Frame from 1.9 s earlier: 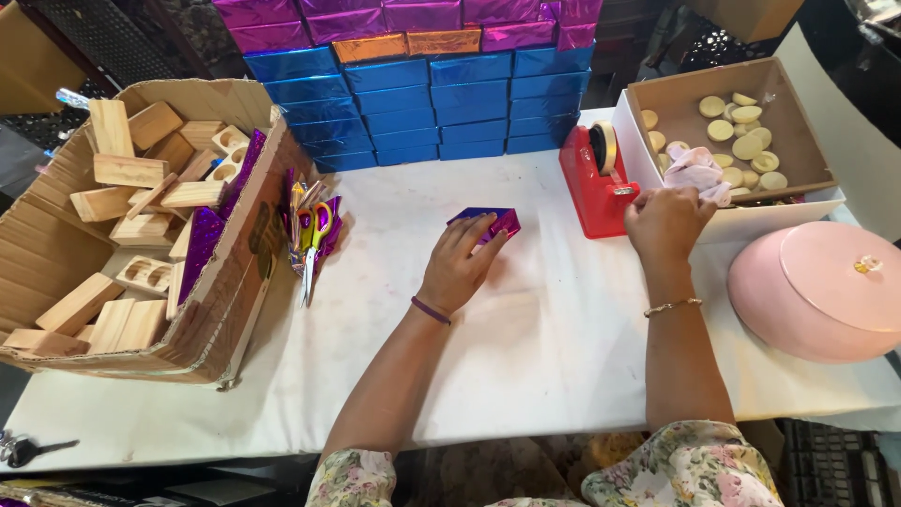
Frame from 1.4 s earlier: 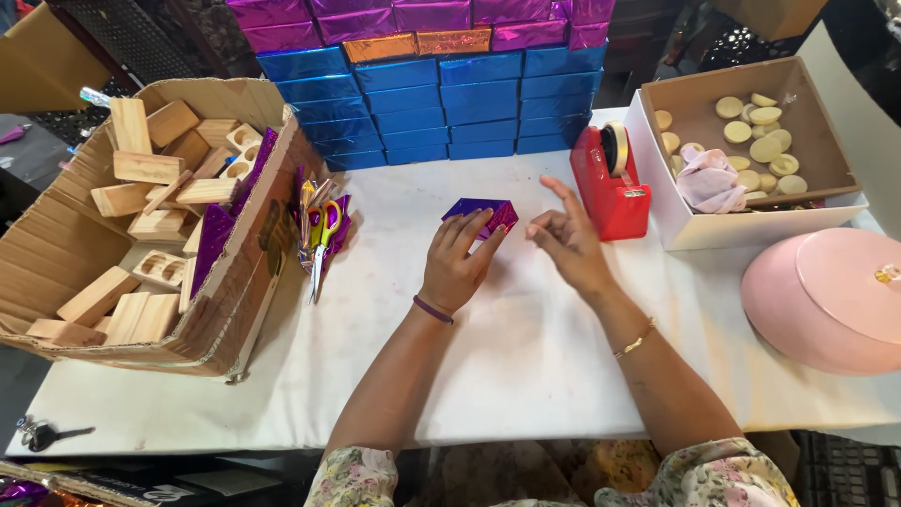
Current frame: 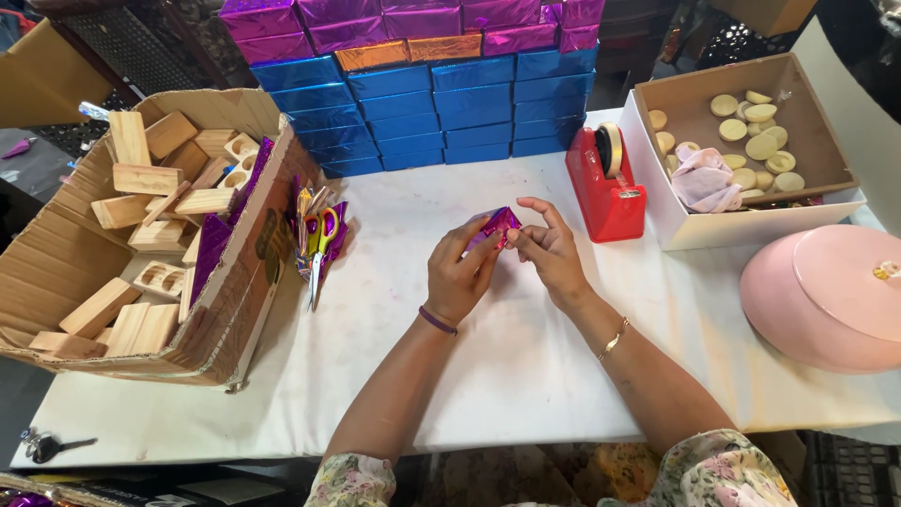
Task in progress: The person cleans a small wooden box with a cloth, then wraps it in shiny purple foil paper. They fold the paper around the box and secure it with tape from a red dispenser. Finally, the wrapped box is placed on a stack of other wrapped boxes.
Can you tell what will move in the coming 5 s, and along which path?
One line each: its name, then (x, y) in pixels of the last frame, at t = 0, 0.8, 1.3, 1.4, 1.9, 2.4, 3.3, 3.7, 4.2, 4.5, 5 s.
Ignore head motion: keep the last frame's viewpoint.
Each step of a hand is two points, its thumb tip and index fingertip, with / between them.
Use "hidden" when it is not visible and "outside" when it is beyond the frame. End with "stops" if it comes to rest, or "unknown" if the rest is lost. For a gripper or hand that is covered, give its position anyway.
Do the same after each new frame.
purple foil-wrapped box: (497, 227) (498, 226) (503, 226) (502, 227) (507, 248) (511, 233) (520, 238) (526, 232) (531, 215) (595, 19) outside
left hand: (494, 246)/(499, 230) (498, 248)/(494, 228) (500, 246)/(495, 227) (496, 245)/(492, 225) (487, 241)/(479, 207) (476, 259)/(476, 207) (498, 275)/(489, 219) (482, 249)/(483, 233) (484, 236)/(483, 233) stops
right hand: (511, 233)/(518, 203) (510, 237)/(513, 210) (512, 239)/(517, 216) (512, 241)/(518, 215) (515, 251)/(498, 222) (499, 263)/(511, 217) (513, 264)/(531, 205) (526, 251)/(539, 220) (523, 224)/(530, 191) (584, 51)/(606, 22) (563, 9)/outside

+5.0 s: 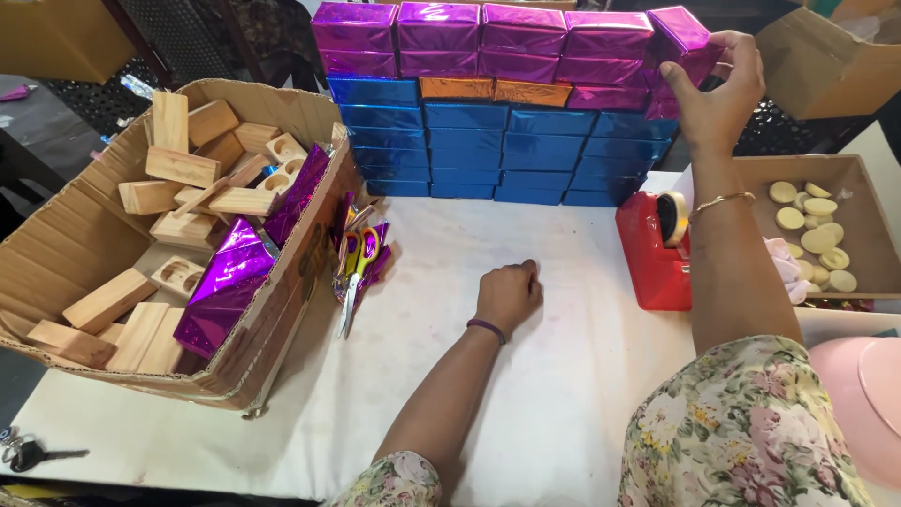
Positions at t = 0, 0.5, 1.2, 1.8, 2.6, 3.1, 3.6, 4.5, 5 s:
purple foil-wrapped box: (683, 39) (681, 44) (672, 42) (679, 38) (724, 101) stops
pale pink cloth: (786, 270) (786, 270) (786, 270) (786, 270) (786, 270) (786, 270) (764, 285) (753, 284) (752, 284)
left hand: (533, 283)/(530, 281) (532, 282)/(531, 280) (532, 283)/(530, 280) (531, 283)/(529, 282) (508, 297)/(510, 292) (517, 341)/(512, 310) (523, 329)/(511, 308) (185, 352)/(157, 327) (178, 351)/(158, 338)
right hand: (670, 75)/(710, 46) (736, 41)/(697, 35) (673, 41)/(693, 21) (625, 82)/(697, 20) (542, 352)/(543, 302) (573, 348)/(575, 325) (716, 300)/(752, 284) (733, 301)/(744, 291) (729, 305)/(743, 291)

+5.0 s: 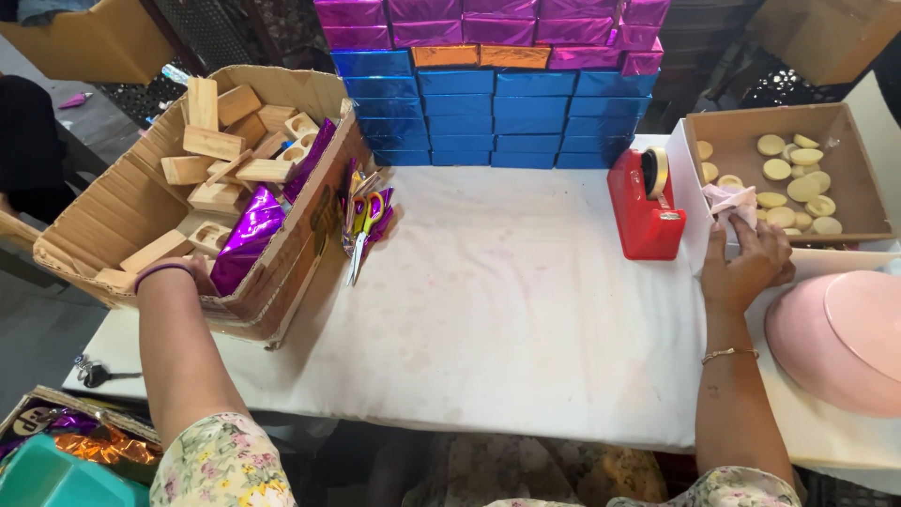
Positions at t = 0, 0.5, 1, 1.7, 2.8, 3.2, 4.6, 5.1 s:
pale pink cloth: (732, 206) (770, 194) (660, 200) (612, 234) (536, 247) (530, 258) (535, 247) (547, 248)
small wooden box with swivel lid: hidden (211, 257) (198, 270) (504, 216) (520, 234) (516, 241) (527, 246) (531, 243)
left hand: (219, 294)/(202, 285) (245, 284)/(210, 245) (173, 236)/(169, 241) (464, 200)/(476, 190) (498, 216)/(525, 213) (511, 220)/(525, 216) (509, 214)/(537, 221) (524, 225)/(531, 215)
right hand: (716, 231)/(730, 219) (735, 227)/(760, 212) (646, 230)/(658, 211) (620, 243)/(622, 217) (537, 262)/(544, 230) (535, 274)/(524, 245) (539, 264)/(528, 248) (534, 253)/(531, 241)

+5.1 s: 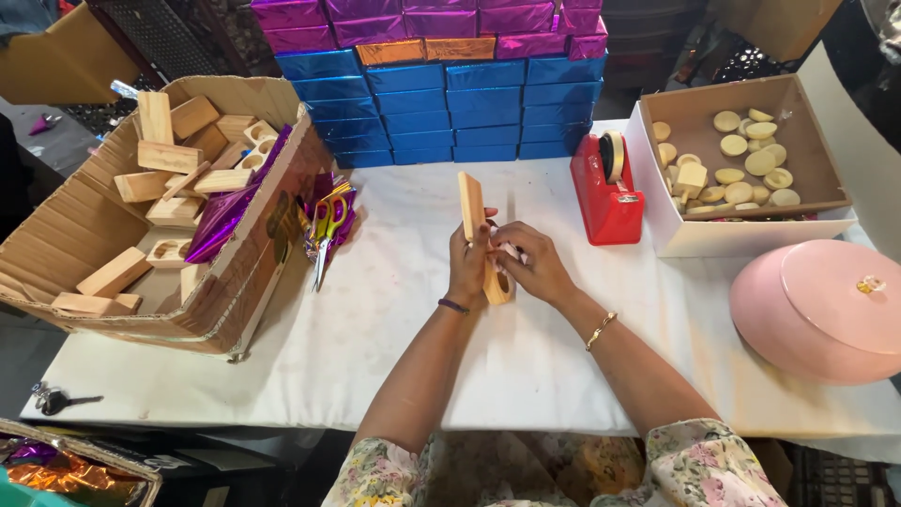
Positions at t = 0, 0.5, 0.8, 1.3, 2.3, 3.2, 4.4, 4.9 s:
pale pink cloth: (505, 246) (504, 245) (503, 245) (518, 254) (517, 255) (499, 251) (525, 256) hidden
small wooden box with swivel lid: (484, 244) (492, 246) (487, 249) (484, 241) (488, 243) (487, 247) (490, 239) (510, 238)
left hand: (484, 225)/(493, 213) (519, 235)/(494, 204) (484, 216)/(498, 223) (505, 230)/(499, 216) (497, 223)/(505, 222) (488, 223)/(497, 216) (518, 239)/(504, 211) (536, 253)/(509, 213)
right hand: (498, 252)/(494, 239) (508, 254)/(500, 236) (501, 255)/(500, 231) (505, 259)/(499, 241) (503, 257)/(500, 243) (502, 259)/(498, 245) (514, 258)/(511, 244) (520, 251)/(508, 235)

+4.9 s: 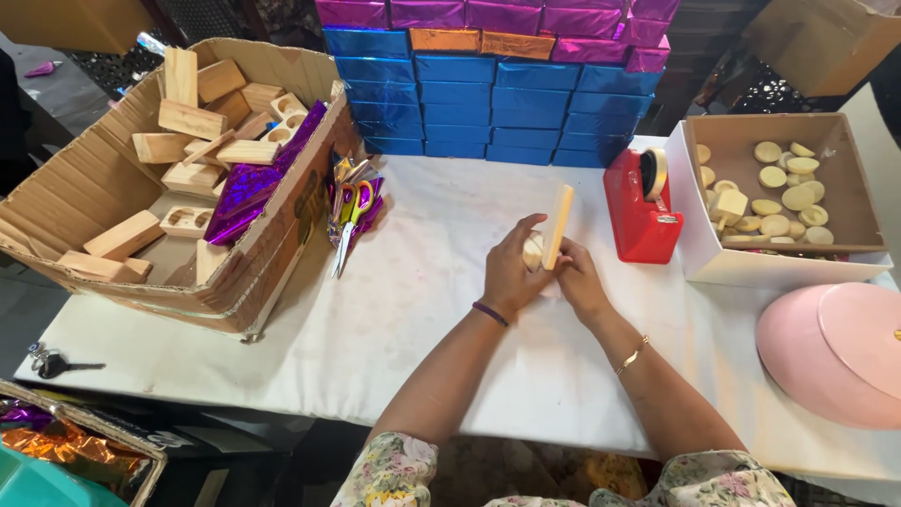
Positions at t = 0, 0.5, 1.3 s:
left hand: (569, 260)/(546, 217) (553, 243)/(541, 229) (563, 251)/(542, 213)

